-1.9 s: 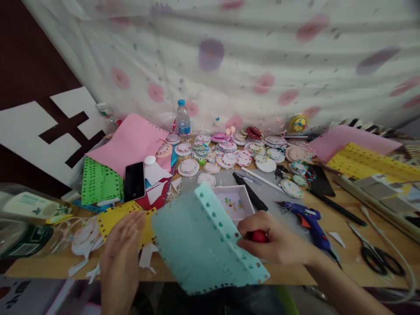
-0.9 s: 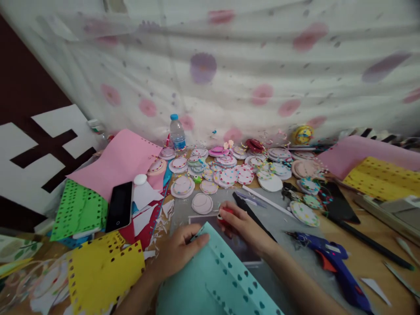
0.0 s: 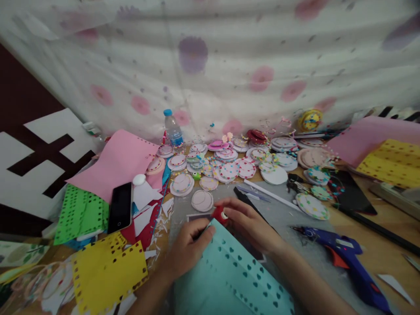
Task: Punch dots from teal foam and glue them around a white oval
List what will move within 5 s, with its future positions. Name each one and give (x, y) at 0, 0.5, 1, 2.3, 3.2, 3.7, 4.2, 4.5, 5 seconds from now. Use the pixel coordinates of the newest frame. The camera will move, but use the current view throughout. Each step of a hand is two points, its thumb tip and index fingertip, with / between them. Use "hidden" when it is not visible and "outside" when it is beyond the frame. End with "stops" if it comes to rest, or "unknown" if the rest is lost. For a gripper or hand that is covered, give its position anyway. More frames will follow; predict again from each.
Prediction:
teal punched sheet: (223, 282) (225, 282) (222, 294) outside outside (210, 312) outside outside outside
small red craft punch: (220, 214) (221, 217) (217, 223) (219, 241) (220, 235) (218, 229) (234, 234) (235, 234) (229, 231)
left hand: (216, 228)/(212, 243) (212, 225)/(202, 242) (209, 223)/(203, 240) (211, 241)/(201, 259) (232, 258)/(224, 250) (216, 254)/(217, 240) (208, 255)/(207, 262) (201, 251)/(198, 261) (209, 263)/(221, 264)
right hand: (224, 209)/(217, 206) (223, 213)/(219, 209) (220, 227)/(216, 216) (214, 264)/(221, 247) (221, 249)/(218, 244) (216, 243)/(215, 233) (218, 228)/(222, 234) (218, 229)/(211, 230) (215, 226)/(207, 227)

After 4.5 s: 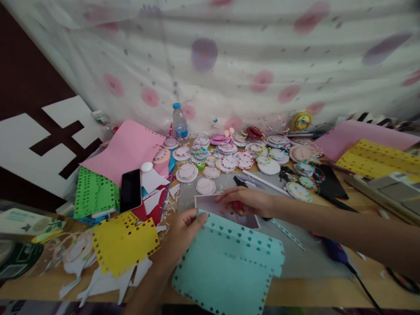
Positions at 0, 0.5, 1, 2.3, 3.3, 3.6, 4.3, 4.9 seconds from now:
teal punched sheet: (228, 264) (239, 263) (242, 259) (227, 255) (217, 263) (223, 263) (228, 264) (233, 266)
small red craft punch: (236, 207) (232, 202) (222, 197) (226, 189) (221, 212) (219, 211) (221, 213) (221, 215)
left hand: (211, 214)/(207, 225) (219, 220)/(228, 222) (218, 215)/(219, 223) (204, 214)/(204, 228) (209, 215)/(209, 228) (207, 213)/(209, 224) (210, 214)/(217, 212) (210, 215)/(217, 212)
right hand: (222, 203)/(217, 204) (221, 198)/(214, 200) (218, 199)/(223, 204) (225, 188)/(227, 191) (221, 224)/(213, 215) (217, 224)/(209, 213) (221, 227)/(224, 223) (221, 233)/(226, 227)

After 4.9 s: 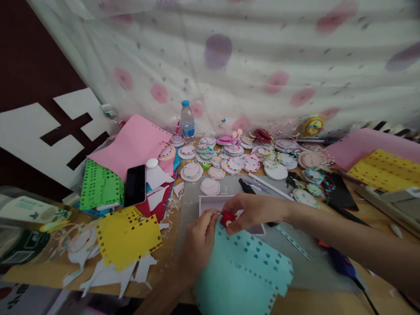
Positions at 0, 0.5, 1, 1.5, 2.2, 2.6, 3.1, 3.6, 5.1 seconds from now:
teal punched sheet: (238, 271) (236, 269) (230, 268) (237, 268) (225, 266) (226, 278) (226, 282) (223, 281) (178, 306)
small red craft punch: (228, 218) (228, 218) (224, 216) (225, 214) (229, 200) (236, 207) (233, 209) (242, 202) hidden
white box tray with punched dots: (231, 215) (231, 215) (231, 215) (231, 215) (231, 215) (231, 215) (231, 215) (231, 215) (279, 224)
left hand: (216, 217)/(223, 214) (218, 214)/(221, 212) (235, 234)/(227, 210) (233, 226)/(232, 211) (214, 230)/(216, 223) (212, 243)/(213, 237) (210, 231)/(211, 241) (204, 232)/(206, 234) (160, 281)/(168, 291)
right hand: (228, 237)/(232, 230) (227, 233)/(228, 225) (228, 227)/(229, 225) (230, 223)/(228, 224) (227, 201)/(224, 200) (223, 200)/(223, 209) (226, 205)/(222, 201) (238, 196)/(239, 202) (308, 234)/(325, 258)

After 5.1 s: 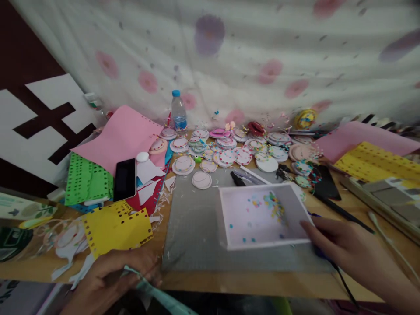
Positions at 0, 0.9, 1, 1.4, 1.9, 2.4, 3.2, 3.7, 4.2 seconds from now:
teal punched sheet: (161, 297) (170, 285) (196, 276) (214, 258) (230, 268) (228, 269) (221, 266) (238, 268) (239, 257)
small red craft punch: hidden hidden hidden (278, 241) (263, 224) (248, 208) (226, 225) (222, 217) (221, 216)
white box tray with punched dots: (264, 215) (221, 207) (218, 210) (216, 207) stops
left hand: (142, 274)/(151, 283) (153, 245)/(153, 252) (156, 233)/(157, 236) (180, 220)/(182, 221) (199, 236)/(198, 239) (211, 229)/(212, 235) (212, 226)/(215, 233) (214, 222)/(217, 212) (223, 232)/(222, 218)
right hand: (290, 224)/(305, 245) (248, 214)/(256, 231) (244, 214)/(253, 233) (262, 223)/(263, 246) (263, 220)/(265, 233) (243, 218)/(241, 202) (227, 243)/(215, 212) (236, 215)/(235, 220) (237, 216)/(234, 221)

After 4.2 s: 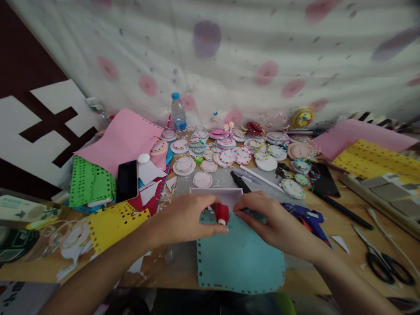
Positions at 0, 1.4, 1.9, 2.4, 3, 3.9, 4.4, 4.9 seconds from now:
teal punched sheet: (240, 252) (246, 260) (236, 256) (237, 253) (247, 259) (264, 267) (254, 265) (254, 267)
small red craft punch: (222, 214) (218, 209) (217, 211) (215, 208) (215, 199) (210, 191) (219, 209) (220, 212)
left hand: (224, 228)/(222, 215) (222, 215)/(223, 220) (219, 221)/(223, 221) unknown
right hand: (237, 213)/(234, 217) (225, 208)/(225, 216) (220, 232)/(204, 209) (215, 225)/(210, 205) (234, 226)/(237, 233) (235, 236)/(229, 235) (230, 229)/(237, 233) (230, 225)/(231, 232)

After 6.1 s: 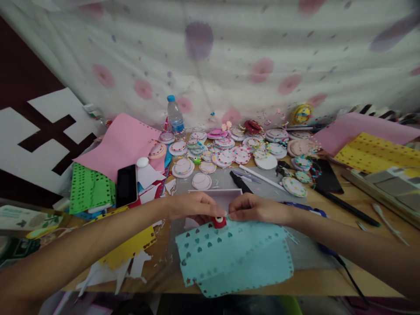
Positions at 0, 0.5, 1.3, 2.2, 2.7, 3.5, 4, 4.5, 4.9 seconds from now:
teal punched sheet: (236, 255) (238, 256) (236, 255) (233, 252) (231, 255) (232, 253) (243, 270) (236, 271) (231, 270)
small red craft punch: (219, 220) (217, 220) (216, 219) (217, 210) (214, 208) (212, 207) (216, 208) (168, 212) (169, 229)
left hand: (229, 216)/(222, 225) (222, 223)/(222, 226) (223, 220)/(222, 221) (223, 224)/(224, 221) unknown
right hand: (230, 219)/(237, 226) (228, 218)/(235, 225) (227, 215)/(235, 222) (221, 229)/(213, 212) (216, 225)/(208, 207) (231, 219)/(233, 218) (244, 237)/(250, 240) (258, 250)/(257, 252) (256, 259)/(252, 257)

